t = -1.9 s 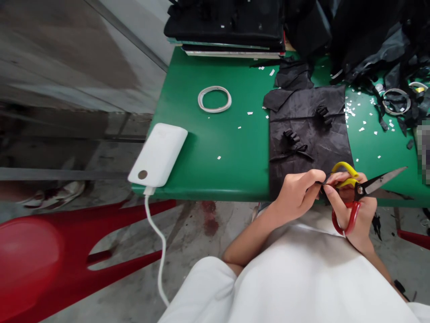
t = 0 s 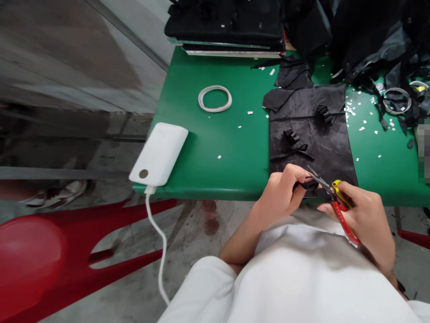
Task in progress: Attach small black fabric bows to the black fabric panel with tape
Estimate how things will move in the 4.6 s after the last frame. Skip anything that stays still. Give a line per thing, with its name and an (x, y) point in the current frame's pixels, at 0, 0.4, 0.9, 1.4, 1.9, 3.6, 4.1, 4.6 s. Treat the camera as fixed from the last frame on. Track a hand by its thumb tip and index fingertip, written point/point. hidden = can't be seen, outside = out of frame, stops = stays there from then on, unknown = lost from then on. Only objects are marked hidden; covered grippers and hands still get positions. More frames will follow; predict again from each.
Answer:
scissors with red and yellow handles: (335, 196) (341, 193) (379, 151) (365, 128) (379, 126) hidden (375, 113) (337, 110)
white tape roll: (215, 99) (215, 99) (215, 99) (215, 99) (215, 99) (243, 51) (282, 72) (290, 80)
small black fabric bow: (308, 183) (308, 181) (307, 165) (306, 163) (315, 136) (329, 141) stops
left hand: (302, 183)/(306, 182) (306, 180)/(302, 180) (310, 171)/(304, 163) (302, 169)/(299, 169) (313, 136)/(309, 133) (242, 62)/(236, 58) (281, 93)/(281, 76) (300, 97)/(292, 94)
right hand: (315, 206)/(343, 210) (324, 196)/(349, 207) (372, 154)/(383, 164) (365, 134)/(371, 128) (319, 137)/(314, 136) unknown

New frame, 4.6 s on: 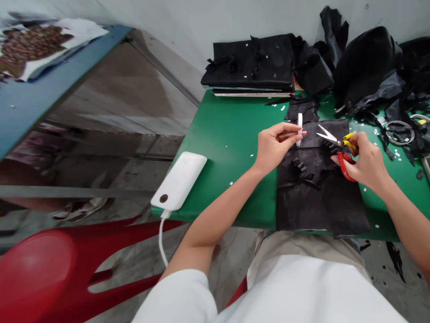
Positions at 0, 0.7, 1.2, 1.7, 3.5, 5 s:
scissors with red and yellow handles: (342, 147) (333, 150) (336, 150) (336, 151) (366, 131) (365, 151)
white tape roll: (300, 129) (306, 133) (311, 137) (311, 138) hidden (255, 140)
small black fabric bow: (333, 170) (333, 170) (333, 170) (333, 170) (333, 170) (318, 175)
left hand: (308, 137)/(301, 132) (307, 143)/(302, 143) (310, 148)/(308, 145) (308, 150)/(309, 145) unknown
right hand: (333, 156)/(348, 148) (331, 158)/(338, 146) (334, 156)/(339, 146) (337, 153)/(344, 153) (362, 142)/(375, 136) (315, 176)/(312, 178)

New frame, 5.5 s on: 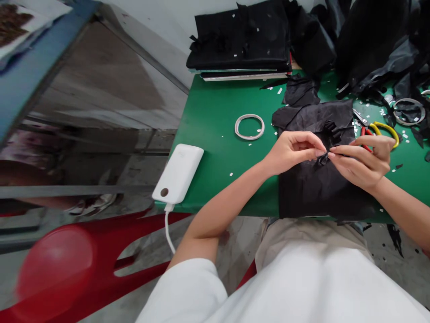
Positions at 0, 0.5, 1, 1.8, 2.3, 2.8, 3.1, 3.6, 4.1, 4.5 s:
small black fabric bow: (327, 156) (329, 155) (330, 155) (329, 157) (328, 160) (327, 160) (327, 161) (325, 163) stops
left hand: (329, 155)/(323, 154) (330, 156)/(327, 154) (331, 154)/(329, 152) (333, 155)/(328, 153) (330, 159)/(327, 156) (330, 161)/(324, 157) (331, 164)/(321, 157) (330, 165)/(317, 155) (330, 168)/(317, 158) (330, 168)/(317, 161)
right hand: (330, 154)/(328, 160) (329, 156)/(327, 164) (331, 156)/(329, 162) (332, 163)/(327, 160) (330, 167)/(324, 165) (333, 166)/(325, 169) (331, 168)/(320, 178) (328, 170)/(319, 177) (330, 169)/(323, 178) (330, 171)/(326, 177)

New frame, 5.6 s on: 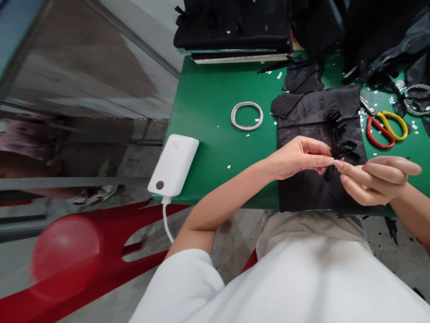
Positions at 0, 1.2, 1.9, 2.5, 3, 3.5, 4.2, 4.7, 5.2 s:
small black fabric bow: (335, 160) (329, 144) (325, 146) (325, 149) (327, 147) stops
left hand: (341, 164)/(331, 162) (337, 150)/(322, 136) (336, 151)/(311, 141) (337, 155)/(305, 145) (337, 156)/(304, 145) (338, 156)/(305, 147) (331, 152)/(307, 150) (337, 155)/(305, 148) (335, 155)/(306, 147)
right hand: (349, 177)/(346, 183) (332, 146)/(333, 148) (328, 148)/(323, 150) (330, 152)/(325, 157) (331, 150)/(329, 155) (330, 149)/(329, 155) (331, 147)/(331, 155) (332, 147)/(332, 155) (326, 149)/(332, 150)

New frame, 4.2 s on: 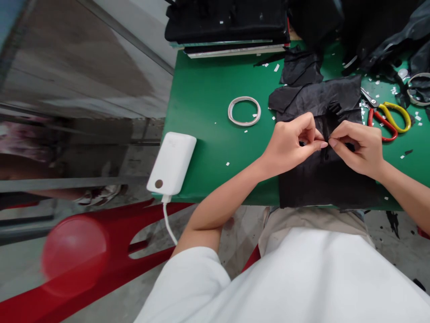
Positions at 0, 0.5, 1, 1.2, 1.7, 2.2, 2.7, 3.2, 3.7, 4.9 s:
left hand: (331, 145)/(306, 144) (338, 148)/(304, 142) (335, 148)/(305, 141) (329, 146)/(307, 141) (337, 148)/(307, 141) (338, 146)/(309, 135) (338, 140)/(317, 132) (338, 138)/(315, 133) (338, 144)/(310, 136) (325, 137)/(324, 140)
right hand: (331, 140)/(332, 149) (332, 141)/(333, 148) (326, 143)/(332, 144) (326, 142)/(336, 150) (328, 141)/(336, 152) (331, 139)/(332, 148) (329, 139)/(339, 148) (334, 136)/(330, 141) (322, 143)/(330, 143) (328, 140)/(331, 148)

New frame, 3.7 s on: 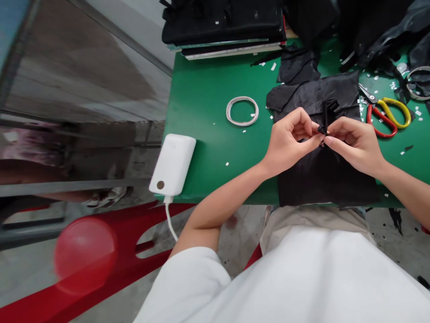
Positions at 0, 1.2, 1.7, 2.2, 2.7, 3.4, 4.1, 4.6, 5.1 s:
small black fabric bow: (325, 129) (326, 130) (326, 131) (326, 132) (325, 133) (331, 137) (327, 137) (325, 140) (304, 159)
left hand: (335, 141)/(307, 134) (322, 134)/(321, 138) (323, 136)/(319, 142) (324, 137)/(319, 143) (321, 137)/(319, 142) (275, 106)/(281, 108) (334, 137)/(322, 135) (314, 144)/(314, 146) (292, 160)/(291, 163)
right hand: (319, 141)/(327, 141) (325, 138)/(329, 146) (325, 139)/(330, 147) (321, 142)/(329, 147) (319, 142)/(329, 146) (327, 133)/(329, 133) (319, 136)/(329, 140) (333, 132)/(335, 128) (315, 160)/(309, 158)

